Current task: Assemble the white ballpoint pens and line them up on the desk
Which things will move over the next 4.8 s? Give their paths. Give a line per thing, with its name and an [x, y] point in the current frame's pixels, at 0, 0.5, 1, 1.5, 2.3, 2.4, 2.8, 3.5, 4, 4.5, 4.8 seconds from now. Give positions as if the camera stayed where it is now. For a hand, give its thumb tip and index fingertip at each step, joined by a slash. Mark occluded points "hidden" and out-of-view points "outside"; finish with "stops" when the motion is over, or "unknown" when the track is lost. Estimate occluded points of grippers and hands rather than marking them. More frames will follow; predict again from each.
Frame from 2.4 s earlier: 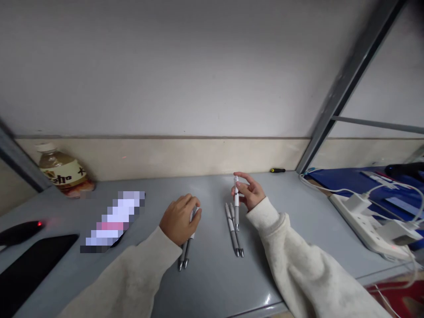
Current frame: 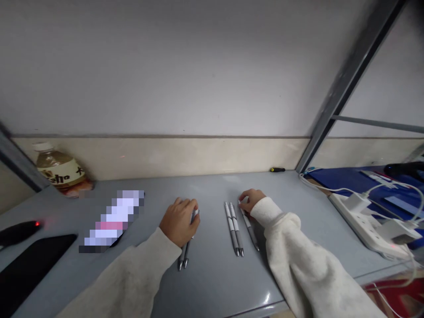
white ballpoint pen with grey grip: [190, 240] [195, 225] [203, 224] [209, 217] [210, 208] [210, 208] [210, 209] [211, 205] stops
left hand: [195, 213]/[196, 215] [199, 219]/[197, 221] [206, 224]/[198, 230] [215, 217]/[211, 221] [207, 209]/[200, 218] [205, 210]/[200, 220] [205, 212]/[199, 225] [204, 207]/[201, 215] stops
right hand: [241, 206]/[239, 202] [238, 206]/[235, 203] [230, 206]/[226, 200] [220, 203]/[229, 212] [225, 196]/[230, 210] [226, 197]/[228, 209] [225, 200]/[224, 205] [223, 201]/[223, 199] [223, 199]/[227, 208] [223, 204]/[223, 197] [223, 205]/[224, 200]

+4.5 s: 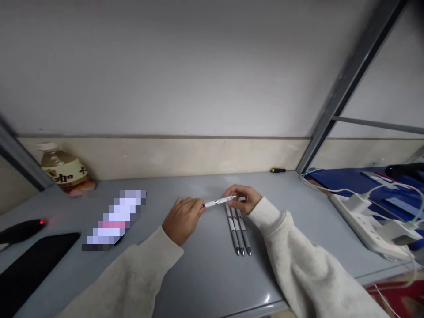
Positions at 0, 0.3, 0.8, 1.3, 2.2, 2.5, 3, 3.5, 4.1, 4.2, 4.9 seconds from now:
white ballpoint pen with grey grip: [211, 204] [211, 204] [212, 204] [212, 205] [203, 196] [203, 197] [211, 201] [209, 204] stops
left hand: [205, 206]/[201, 213] [205, 206]/[202, 213] [205, 206]/[203, 212] [206, 207]/[204, 212] [198, 200]/[203, 199] [199, 202]/[203, 201] [202, 204]/[207, 205] [204, 207]/[205, 212] stops
right hand: [223, 204]/[223, 197] [224, 205]/[225, 200] [226, 206]/[227, 199] [226, 206]/[226, 201] [232, 196]/[232, 191] [233, 194]/[233, 190] [228, 199]/[224, 196] [223, 203]/[220, 200] [223, 208]/[225, 198] [223, 201]/[228, 205] [223, 199]/[228, 207]

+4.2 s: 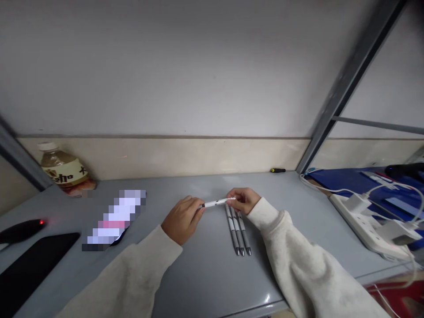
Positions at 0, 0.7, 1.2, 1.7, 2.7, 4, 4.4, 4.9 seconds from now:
white ballpoint pen with grey grip: [209, 204] [208, 204] [208, 205] [207, 206] [211, 207] [257, 206] stops
left hand: [204, 208]/[204, 212] [204, 207]/[204, 211] [204, 208]/[206, 212] [205, 209]/[206, 214] [200, 206]/[198, 218] [199, 217]/[192, 220] [199, 219]/[189, 226] [199, 221]/[190, 226]
right hand: [224, 201]/[228, 205] [223, 199]/[228, 207] [223, 199]/[226, 204] [221, 202]/[227, 211] [219, 207]/[220, 211] [243, 174]/[242, 179] [243, 176]/[241, 180] [242, 173]/[239, 177]

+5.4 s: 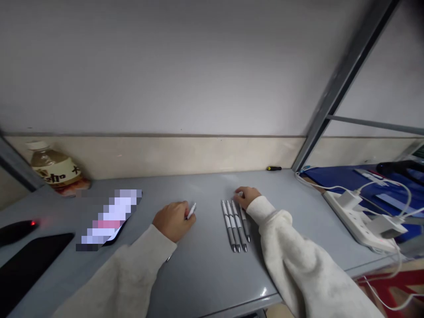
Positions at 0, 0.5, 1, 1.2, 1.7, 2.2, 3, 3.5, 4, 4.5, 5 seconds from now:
white ballpoint pen with grey grip: [243, 217] [246, 224] [242, 225] stops
white ballpoint pen with grey grip: [188, 215] [188, 214] [189, 213] [191, 213] [200, 218] [204, 203] [204, 204] stops
left hand: [190, 215]/[186, 220] [190, 212]/[186, 217] [190, 213]/[186, 217] [193, 211]/[190, 217] [212, 218]/[209, 217] [199, 204]/[195, 211] [198, 206]/[194, 215] [199, 205]/[196, 212] [199, 206]/[196, 213] stops
right hand: [235, 197]/[234, 194] [241, 203]/[233, 201] [239, 205]/[232, 201] [237, 204]/[232, 200] [212, 209]/[217, 224] [218, 202]/[221, 208] [219, 198]/[220, 207] [219, 200]/[219, 200] [219, 206]/[219, 202] [218, 202]/[216, 199] [223, 204]/[217, 199]

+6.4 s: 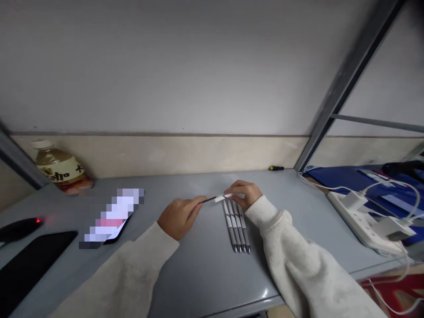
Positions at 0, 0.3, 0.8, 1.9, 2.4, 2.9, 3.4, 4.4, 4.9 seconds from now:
white ballpoint pen with grey grip: [208, 200] [206, 196] [202, 193] [208, 202] stops
left hand: [200, 204]/[207, 201] [197, 200]/[202, 202] [196, 198]/[203, 192] [203, 205]/[201, 211] [203, 208]/[201, 215] [201, 205]/[201, 208] [200, 204]/[202, 207] [201, 206]/[202, 210] [199, 203]/[195, 213]
right hand: [229, 196]/[222, 194] [232, 194]/[224, 192] [232, 186]/[227, 184] [222, 199]/[216, 196] [219, 206]/[217, 204] [222, 196]/[225, 205] [221, 196]/[224, 201] [220, 202]/[223, 204] [218, 201]/[224, 214]

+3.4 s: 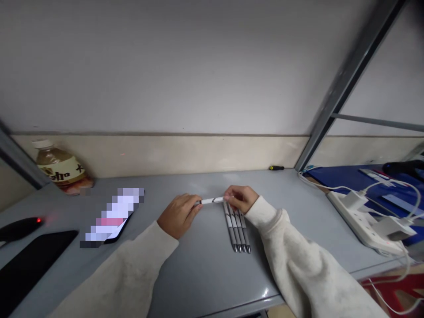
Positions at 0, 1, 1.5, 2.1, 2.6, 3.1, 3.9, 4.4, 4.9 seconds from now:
white ballpoint pen with grey grip: [206, 201] [207, 204] [207, 204] [206, 202] [222, 203] [228, 202] [226, 205] [221, 218] [224, 225]
left hand: [200, 204]/[202, 206] [201, 206]/[202, 210] [199, 203]/[196, 213] [198, 204]/[197, 215] [201, 203]/[207, 203] [202, 202]/[207, 206] [202, 203]/[206, 210] [207, 211]/[208, 214] [212, 230]/[219, 225]
right hand: [221, 196]/[224, 201] [220, 202]/[223, 204] [218, 200]/[224, 214] [216, 200]/[216, 201] [224, 189]/[224, 175] [227, 185]/[226, 172] [226, 187]/[225, 176] [214, 206]/[213, 190] [224, 200]/[226, 189]

